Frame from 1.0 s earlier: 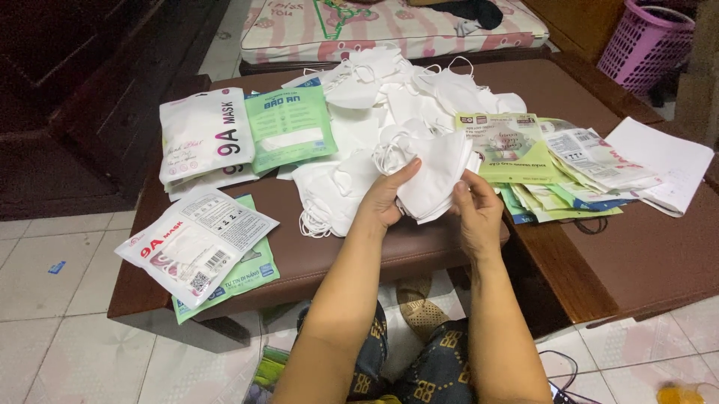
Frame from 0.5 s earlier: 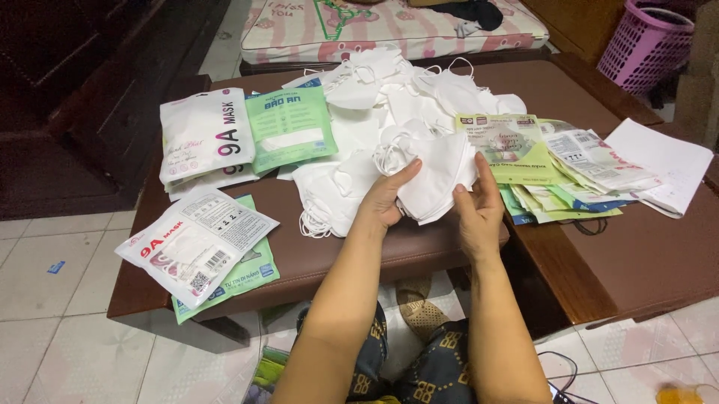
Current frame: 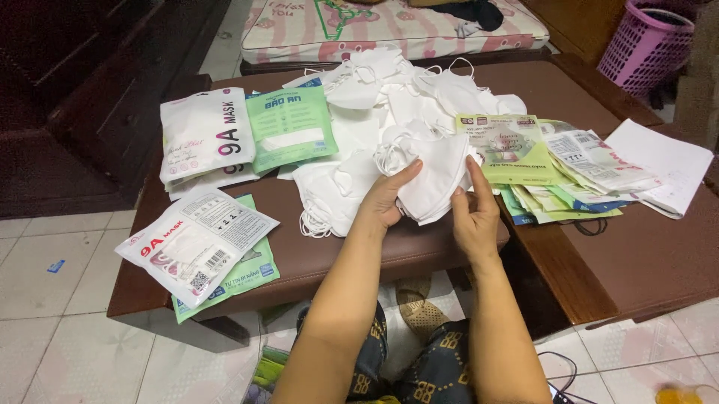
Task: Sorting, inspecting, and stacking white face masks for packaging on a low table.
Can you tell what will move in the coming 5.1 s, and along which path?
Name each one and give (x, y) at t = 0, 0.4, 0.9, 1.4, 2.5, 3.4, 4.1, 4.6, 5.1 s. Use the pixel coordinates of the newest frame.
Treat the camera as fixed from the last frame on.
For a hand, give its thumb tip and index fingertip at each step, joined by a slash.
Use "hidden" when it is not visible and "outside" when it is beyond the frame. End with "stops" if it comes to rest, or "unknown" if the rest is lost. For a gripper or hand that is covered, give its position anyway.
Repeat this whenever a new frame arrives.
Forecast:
stack of white face masks: (431, 175) (430, 174) (432, 175) (440, 184) (571, 157) (591, 161) (533, 164) (498, 203) (448, 241)
yellow-green mask pouch: (506, 148) (506, 148) (506, 148) (506, 148) (506, 148) (494, 115) (476, 202) (452, 162) (492, 171)
left hand: (419, 167)/(416, 161) (419, 165)/(416, 161) (421, 167)/(417, 161) (434, 175)/(421, 170) (426, 170)/(424, 168) (462, 146)/(466, 129) (483, 239)/(477, 228) (436, 165)/(436, 164) (452, 179)/(455, 177)
right hand: (459, 189)/(472, 158) (457, 191)/(474, 161) (461, 186)/(465, 172) (446, 191)/(458, 178) (555, 197)/(568, 178) (586, 191)/(581, 180) (542, 186)/(537, 187) (528, 213)/(524, 174) (471, 233)/(461, 182)

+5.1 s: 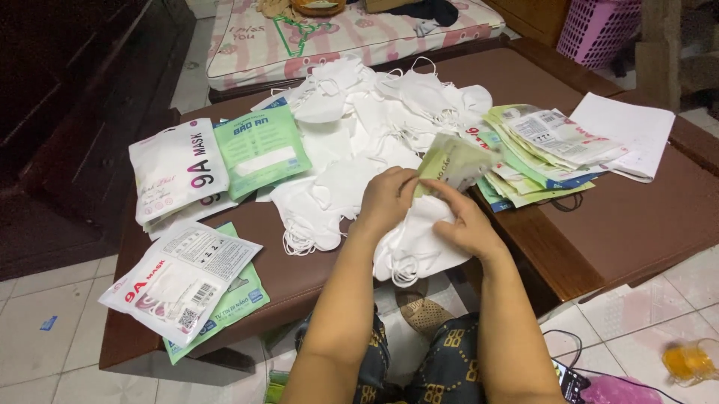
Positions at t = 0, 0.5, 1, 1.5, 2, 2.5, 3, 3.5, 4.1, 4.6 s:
stack of white face masks: (420, 239) (415, 242) (411, 243) (415, 242) (416, 248) (444, 232) (420, 238) (417, 246) (412, 243) (439, 201)
yellow-green mask pouch: (452, 165) (454, 183) (448, 177) (451, 175) (442, 172) (438, 165) (444, 158) (445, 181) (400, 168) (408, 149)
left hand: (414, 178)/(418, 176) (409, 194)/(416, 195) (407, 191)/(413, 202) (413, 178)/(415, 185) (395, 164)/(399, 161) (412, 174)/(414, 174) (413, 175)/(417, 173) (415, 197)/(417, 181) (371, 171)/(367, 156) (381, 180)/(388, 158)
right hand: (440, 229)/(424, 180) (435, 236)/(417, 186) (433, 236)/(420, 186) (434, 231)/(423, 194) (430, 232)/(426, 204) (471, 218)/(458, 191) (437, 232)/(426, 181) (432, 231)/(426, 210) (434, 225)/(425, 209) (466, 193)/(472, 172)

